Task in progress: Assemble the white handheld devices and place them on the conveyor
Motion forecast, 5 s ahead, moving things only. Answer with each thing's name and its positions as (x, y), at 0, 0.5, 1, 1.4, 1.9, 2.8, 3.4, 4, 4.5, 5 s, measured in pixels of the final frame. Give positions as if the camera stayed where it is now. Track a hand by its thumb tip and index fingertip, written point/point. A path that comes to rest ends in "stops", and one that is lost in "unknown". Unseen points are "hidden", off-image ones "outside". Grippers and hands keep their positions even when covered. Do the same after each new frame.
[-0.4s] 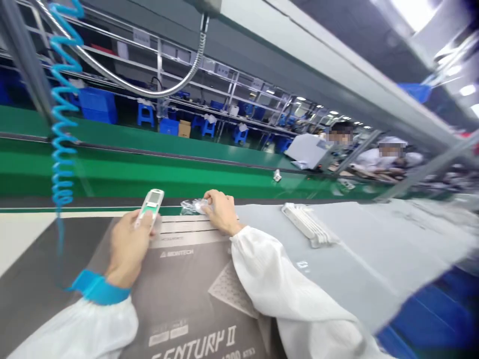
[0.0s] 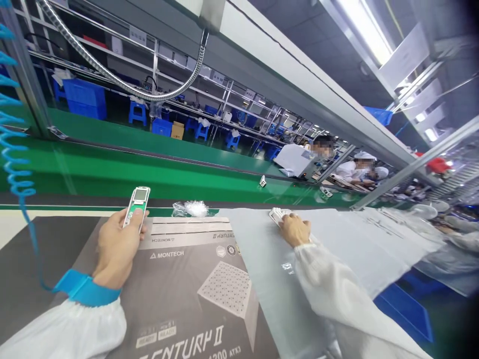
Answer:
white handheld device body with green circuit board: (136, 209) (139, 210) (157, 212) (177, 219) (181, 217) (189, 218) (186, 223) (160, 227) (87, 171) outside
white plastic front cover: hidden (275, 219) (264, 223) (185, 219) (178, 228) (190, 224) (185, 230) (161, 226) (88, 170) outside
left hand: (145, 209)/(145, 211) (156, 205)/(151, 209) (151, 200)/(162, 209) (179, 227)/(179, 216) (191, 229)/(186, 215) (192, 230)/(195, 219) (194, 231)/(185, 217) (170, 226)/(162, 227) (116, 180)/(109, 176) (157, 224)/(155, 216)
right hand: (281, 219)/(280, 222) (274, 226)/(277, 225) (262, 217)/(263, 216) (184, 222)/(184, 218) (199, 214)/(194, 208) (206, 207)/(198, 207) (201, 211)/(191, 217) (201, 210)/(190, 214) (194, 216)/(188, 215) (187, 231)/(188, 218)

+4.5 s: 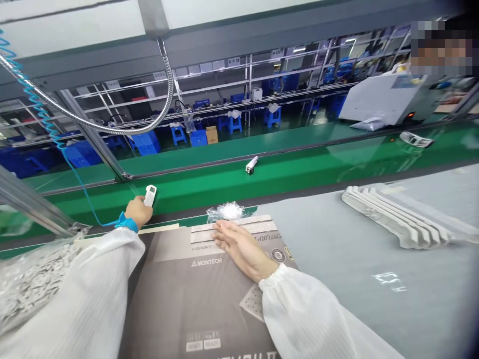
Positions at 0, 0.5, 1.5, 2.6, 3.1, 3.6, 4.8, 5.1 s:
white handheld device body with green circuit board: (150, 197) (101, 207) (101, 207) (101, 207) (101, 207) (101, 207) hidden hidden
white handheld device body with green circuit board: (251, 165) (251, 165) (251, 165) (251, 165) (201, 176) (192, 180) (172, 227) (172, 228)
white plastic front cover: (150, 196) (100, 208) (100, 208) (100, 208) (100, 208) (100, 208) hidden hidden
left hand: (158, 203)/(153, 200) (193, 235)/(192, 227) (190, 237)/(184, 224) (190, 236)/(184, 223) (190, 237)/(186, 223) (183, 228)/(179, 217) (178, 221)/(182, 223) (177, 222)/(180, 222)
right hand: (220, 224)/(217, 223) (215, 241)/(217, 226) (214, 240)/(216, 227) (216, 236)/(217, 226) (199, 184)/(198, 181) (190, 181)/(194, 185) (241, 207)/(241, 202) (344, 202)/(344, 199)

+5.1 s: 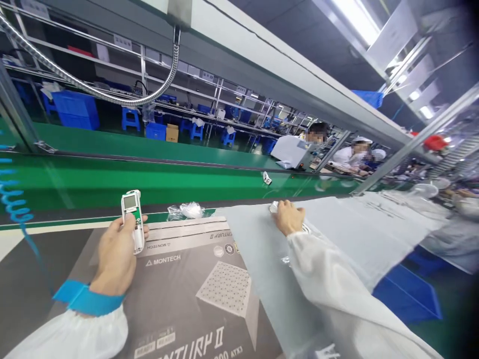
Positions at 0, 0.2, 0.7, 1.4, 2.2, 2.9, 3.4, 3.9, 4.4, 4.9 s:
white handheld device body with green circuit board: (133, 219) (135, 220) (155, 219) (154, 218) (195, 216) (192, 226) (193, 223) (189, 228) (193, 231) (119, 190)
white plastic front cover: hidden (281, 214) (195, 245) (191, 222) (200, 218) (196, 227) (194, 222) (191, 225) (192, 229) (120, 189)
left hand: (136, 215)/(139, 216) (138, 215)/(142, 215) (170, 220)/(157, 225) (158, 217)/(151, 224) (185, 232)/(189, 223) (196, 236)/(185, 218) (184, 229)/(183, 224) (187, 227)/(184, 238) (187, 223)/(185, 249) (113, 197)/(109, 190)
right hand: (272, 210)/(271, 208) (282, 220)/(282, 220) (181, 247)/(173, 243) (188, 236)/(187, 221) (204, 212)/(189, 219) (196, 214)/(185, 223) (204, 209)/(192, 214) (199, 217)/(190, 218) (196, 225)/(193, 218) (187, 225)/(185, 218)

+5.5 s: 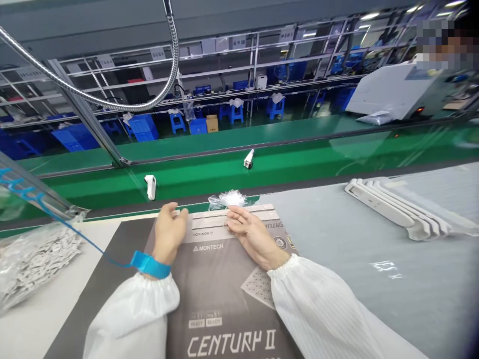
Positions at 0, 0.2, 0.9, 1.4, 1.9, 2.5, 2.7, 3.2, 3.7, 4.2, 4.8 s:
white handheld device body with green circuit board: (249, 158) (249, 158) (249, 158) (249, 158) (249, 158) (249, 158) (216, 160) (220, 161) (227, 232) (215, 224) (222, 217)
left hand: (183, 209)/(177, 205) (204, 225)/(206, 220) (193, 221)/(194, 217) (192, 221)/(194, 217) (193, 221)/(193, 216) (178, 194)/(177, 195) (202, 176)/(197, 174) (206, 177)/(203, 172) (232, 227)/(229, 218) (218, 228)/(223, 220) (230, 227)/(231, 217)
right hand: (228, 223)/(231, 208) (227, 225)/(231, 208) (227, 225)/(229, 209) (226, 226)/(229, 210) (226, 226)/(229, 210) (227, 225)/(228, 210) (228, 224)/(228, 210) (237, 199)/(226, 208) (226, 214)/(231, 205) (230, 219)/(229, 224) (230, 209)/(233, 214)

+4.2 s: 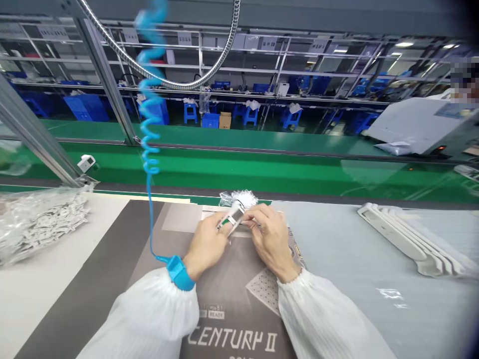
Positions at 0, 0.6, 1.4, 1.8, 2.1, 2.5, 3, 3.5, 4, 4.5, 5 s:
white handheld device body with green circuit board: (231, 219) (243, 213) (241, 211) (247, 210) (214, 203) (225, 197) (222, 198) (224, 204) (240, 203) (262, 205) (272, 212)
white plastic front cover: hidden hidden hidden hidden hidden hidden (390, 222) (377, 227) (253, 217) (266, 211) (275, 216)
left hand: (231, 223)/(236, 217) (245, 225)/(247, 216) (241, 222)/(243, 212) (236, 222)/(238, 213) (210, 208)/(208, 206) (208, 203)/(202, 201) (208, 202)/(202, 201) (219, 200)/(215, 202) (234, 208)/(231, 201) (244, 220)/(244, 206) (244, 223)/(238, 215)
right hand: (245, 218)/(243, 222) (251, 208)/(248, 213) (248, 207)/(245, 217) (249, 211)/(254, 227) (254, 201)/(253, 212) (307, 204)/(306, 202) (397, 230)/(389, 235) (366, 230)/(373, 230) (254, 201)/(245, 209) (261, 202)/(242, 208) (267, 198)/(250, 208)

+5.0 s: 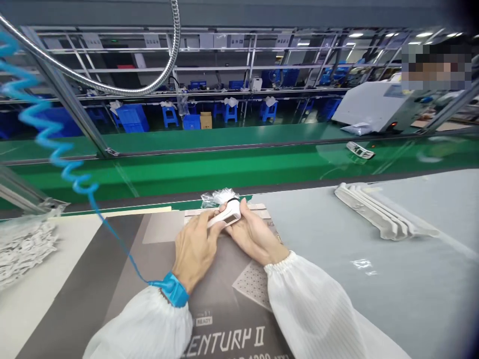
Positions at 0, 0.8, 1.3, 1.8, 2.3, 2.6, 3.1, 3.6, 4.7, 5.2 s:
white handheld device body with green circuit board: (225, 213) (168, 185) (144, 177) stops
white plastic front cover: (226, 217) (168, 184) (143, 177) stops
left hand: (223, 223)/(218, 216) (173, 189)/(172, 186) (182, 203)/(181, 196) (203, 220)/(206, 216) (211, 218)/(215, 220) (210, 220)/(213, 219) (213, 220)/(212, 218) (218, 224)/(215, 219) (215, 222)/(212, 217) (215, 222)/(212, 217)
right hand: (240, 195)/(226, 207) (226, 204)/(219, 205) (219, 225)/(222, 206) (221, 211)/(222, 208) (226, 207)/(222, 208) (226, 207)/(222, 207) (225, 209)/(222, 209) (217, 218)/(221, 214) stops

